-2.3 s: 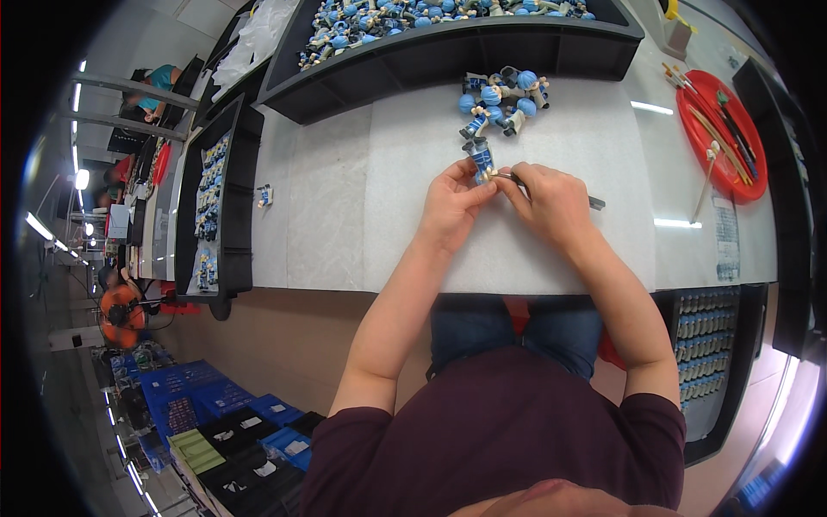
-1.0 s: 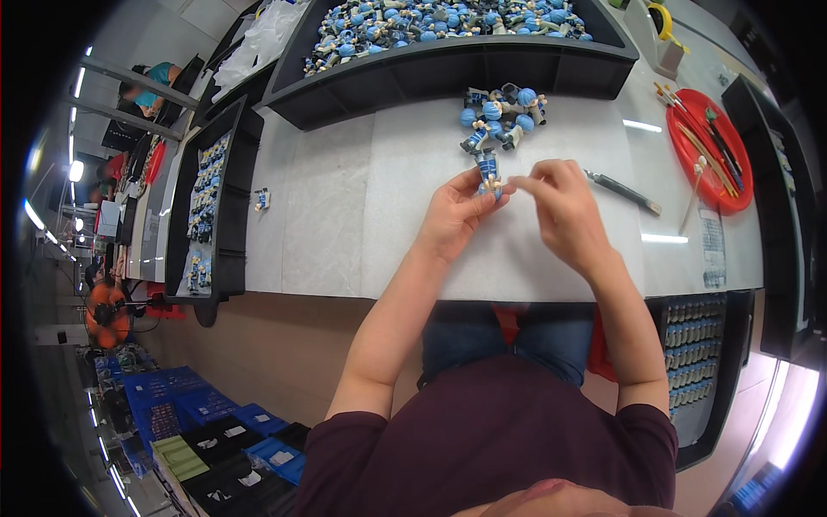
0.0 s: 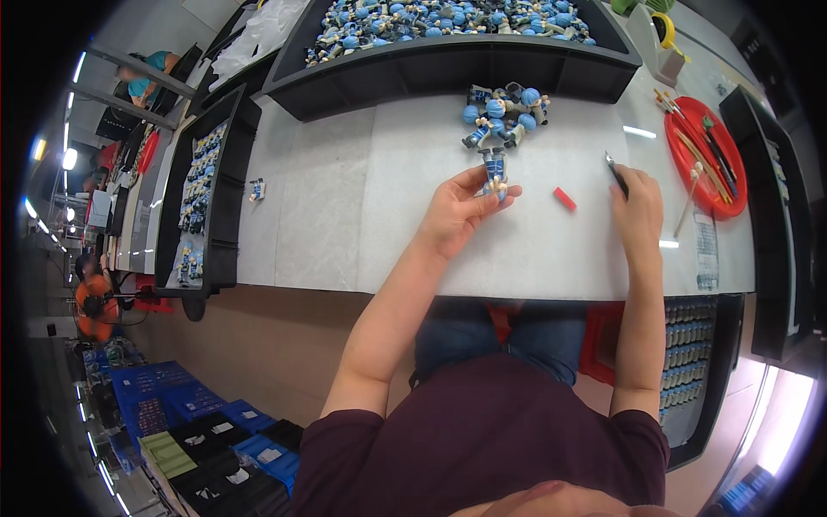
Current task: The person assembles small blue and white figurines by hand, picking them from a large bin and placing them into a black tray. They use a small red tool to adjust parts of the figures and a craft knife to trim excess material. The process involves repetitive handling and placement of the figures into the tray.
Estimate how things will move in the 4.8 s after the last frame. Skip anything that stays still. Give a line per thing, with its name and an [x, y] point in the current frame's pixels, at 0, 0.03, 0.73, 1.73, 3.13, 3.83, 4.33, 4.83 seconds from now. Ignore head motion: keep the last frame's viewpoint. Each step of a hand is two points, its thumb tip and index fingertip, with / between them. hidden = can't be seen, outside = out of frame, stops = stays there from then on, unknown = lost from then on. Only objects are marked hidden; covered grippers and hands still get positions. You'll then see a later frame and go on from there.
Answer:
blue and white figurine: [495, 174] [495, 175] [493, 173] [494, 174] [490, 172] [515, 175] [516, 206] [522, 206]
metal craft knife: [620, 181] [619, 183] [618, 164] [556, 204] [557, 208] [606, 175] [631, 194] [631, 194]
left hand: [501, 196]/[502, 169] [501, 196]/[501, 169] [501, 196]/[498, 167] [497, 199]/[494, 168] [497, 197]/[493, 169] [502, 188]/[500, 172] [501, 182]/[516, 185] [501, 188]/[515, 179]
right hand: [617, 186]/[621, 167] [609, 188]/[612, 169] [618, 180]/[619, 159] [510, 196]/[523, 191] [512, 190]/[527, 190] [604, 178]/[612, 159] [531, 222]/[531, 208] [533, 225]/[538, 206]

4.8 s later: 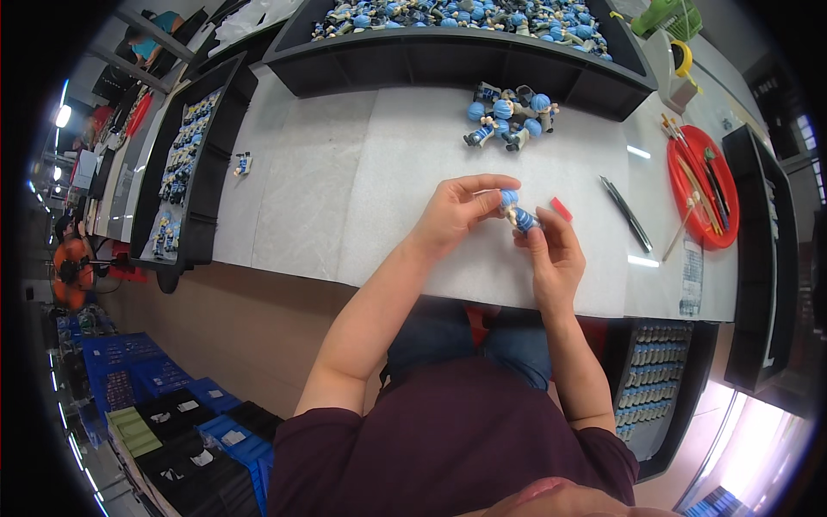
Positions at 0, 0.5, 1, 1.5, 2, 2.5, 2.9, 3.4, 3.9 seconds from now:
blue and white figurine: [517, 212] [519, 214] [517, 214] [506, 218] [664, 285] [633, 434] [628, 426] hidden hidden
left hand: [499, 192]/[513, 183] [500, 209]/[509, 171] [497, 210]/[512, 173] [496, 211]/[503, 195] [486, 210]/[483, 204] [467, 191]/[474, 181] [473, 189]/[479, 179] [500, 220]/[508, 214] [521, 233]/[527, 226]
right hand: [526, 232]/[533, 214] [530, 241]/[553, 209] [522, 240]/[551, 210] [511, 250]/[519, 231] [647, 302]/[679, 294] [633, 438]/[640, 436] [628, 429]/[634, 425] [693, 403]/[702, 405] [532, 157]/[528, 131]

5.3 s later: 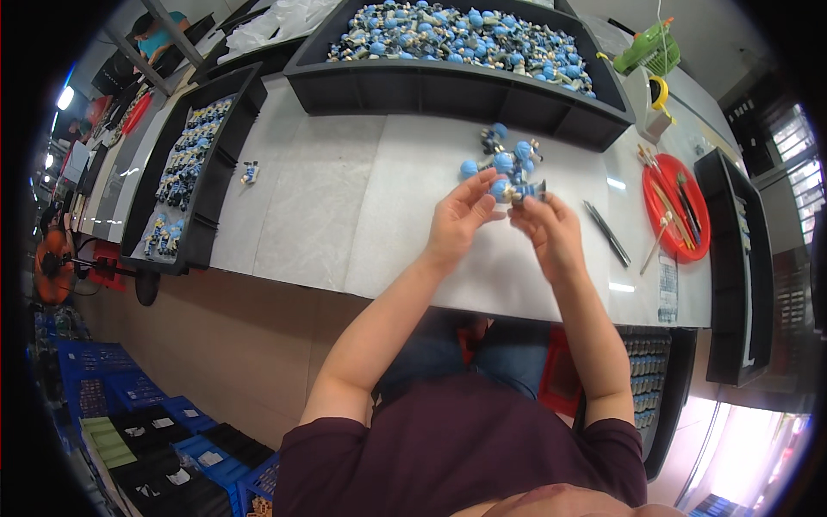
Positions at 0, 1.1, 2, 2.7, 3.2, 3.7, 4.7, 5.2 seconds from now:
blue and white figurine: [516, 191] [501, 229] [500, 228] [500, 231] [501, 228] [504, 225] [506, 230] [515, 238]
left hand: [493, 194]/[501, 181] [490, 202]/[506, 199] [487, 201]/[502, 198] [486, 203]/[501, 202] [488, 203]/[501, 198] [498, 219]/[507, 197] [493, 221]/[497, 197] [470, 229]/[481, 196]
right hand: [527, 197]/[521, 193] [522, 242]/[512, 233] [521, 244]/[513, 234] [523, 245]/[511, 238] [528, 242]/[513, 236] [527, 244]/[522, 232] [512, 251]/[530, 228] [535, 256]/[555, 238]

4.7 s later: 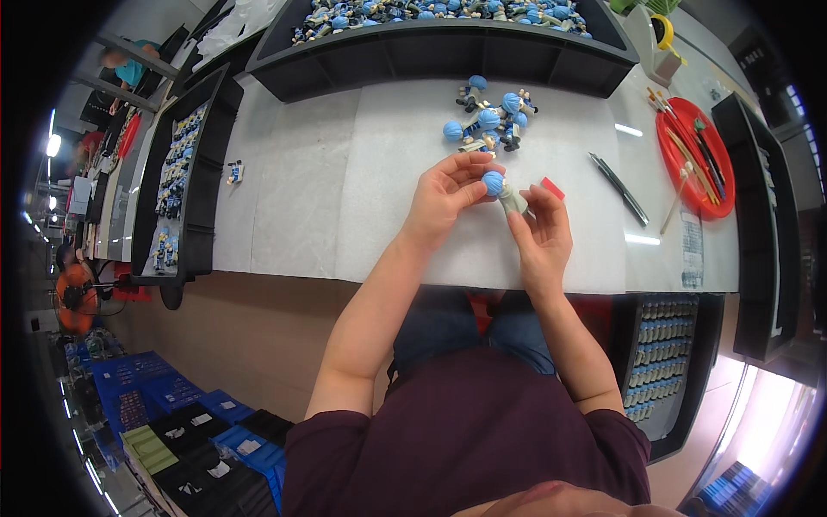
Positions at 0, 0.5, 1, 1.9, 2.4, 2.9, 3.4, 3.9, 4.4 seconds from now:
blue and white figurine: [504, 193] [512, 202] [674, 409] [649, 405] [650, 402] [654, 407] [654, 407] [654, 407] hidden
left hand: [486, 184]/[490, 157] [460, 196]/[470, 158] [453, 181]/[464, 162] [452, 174]/[461, 158] [453, 174]/[463, 158] [449, 168]/[456, 152] [448, 167]/[458, 152] [449, 168]/[456, 152] [455, 182]/[459, 163]
right hand: [512, 216]/[532, 188] [537, 220]/[557, 200] [669, 408]/[676, 410] [649, 405]/[651, 406] [650, 406]/[652, 404] [613, 426]/[611, 418] [618, 424]/[618, 416] [634, 417]/[642, 409] [663, 401]/[676, 394]

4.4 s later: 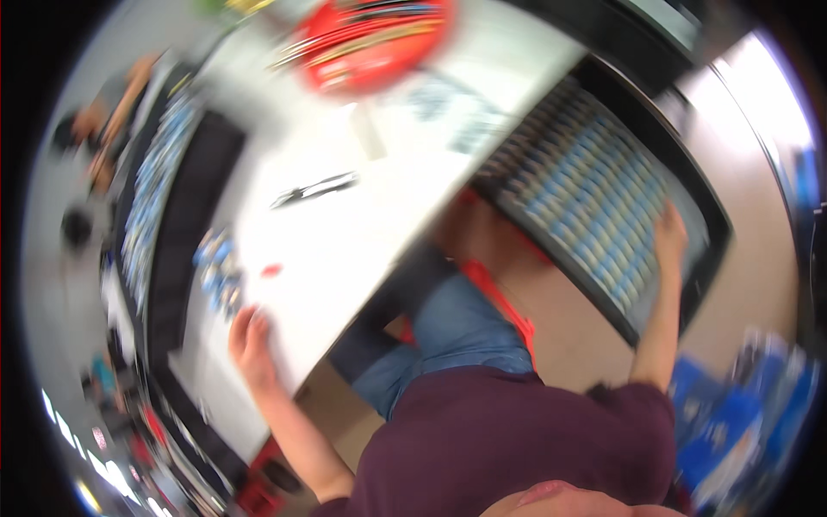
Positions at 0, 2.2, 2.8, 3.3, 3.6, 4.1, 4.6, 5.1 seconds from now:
left hand: [253, 323]/[246, 308] [213, 319]/[220, 299] [223, 320]/[226, 301] [229, 320]/[232, 300] [228, 321]/[232, 301] [233, 322]/[234, 304] [242, 324]/[238, 308] [240, 319]/[240, 300]
right hand: [661, 220]/[667, 199] [251, 305]/[250, 304] [260, 310]/[259, 307] [267, 311]/[264, 306] [268, 306]/[264, 305] [268, 302]/[265, 304] [271, 328]/[264, 304] [271, 342]/[253, 317]

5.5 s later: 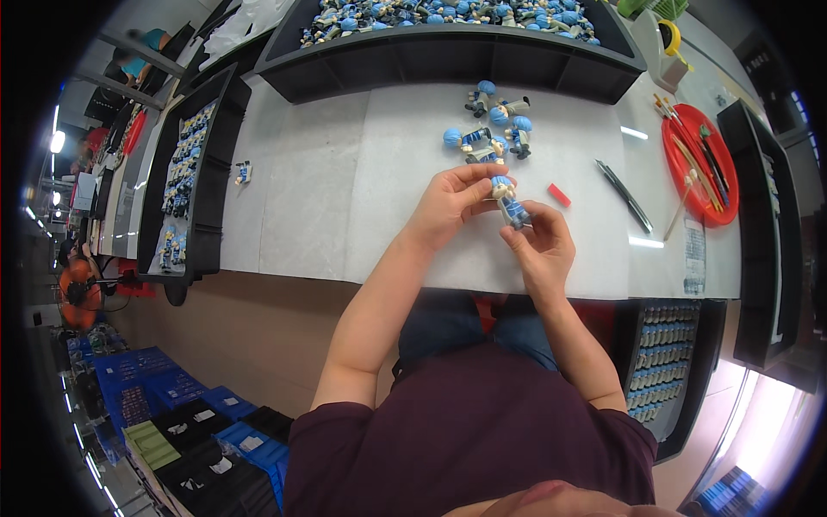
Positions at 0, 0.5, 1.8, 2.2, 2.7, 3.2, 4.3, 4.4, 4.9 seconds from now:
blue and white figurine: [508, 202] [510, 202] [510, 200] [508, 205] [512, 212] [512, 212] [520, 218] stops
small red sanding block: [558, 195] [558, 195] [558, 195] [559, 195] [550, 208] [547, 207] [540, 214] [541, 211] [542, 206]
left hand: [490, 180]/[505, 170] [493, 184]/[507, 171] [507, 212]/[512, 184] [515, 214]/[504, 203] [519, 220]/[507, 206] [518, 218]/[506, 205] [522, 225]/[519, 209] stops
right hand: [504, 233]/[524, 205] [516, 226]/[527, 202] [519, 225]/[545, 192] [561, 204]/[565, 187] [559, 204]/[551, 196] [550, 211]/[552, 197] [538, 211]/[555, 205] [544, 206]/[560, 200] [546, 206]/[560, 204]

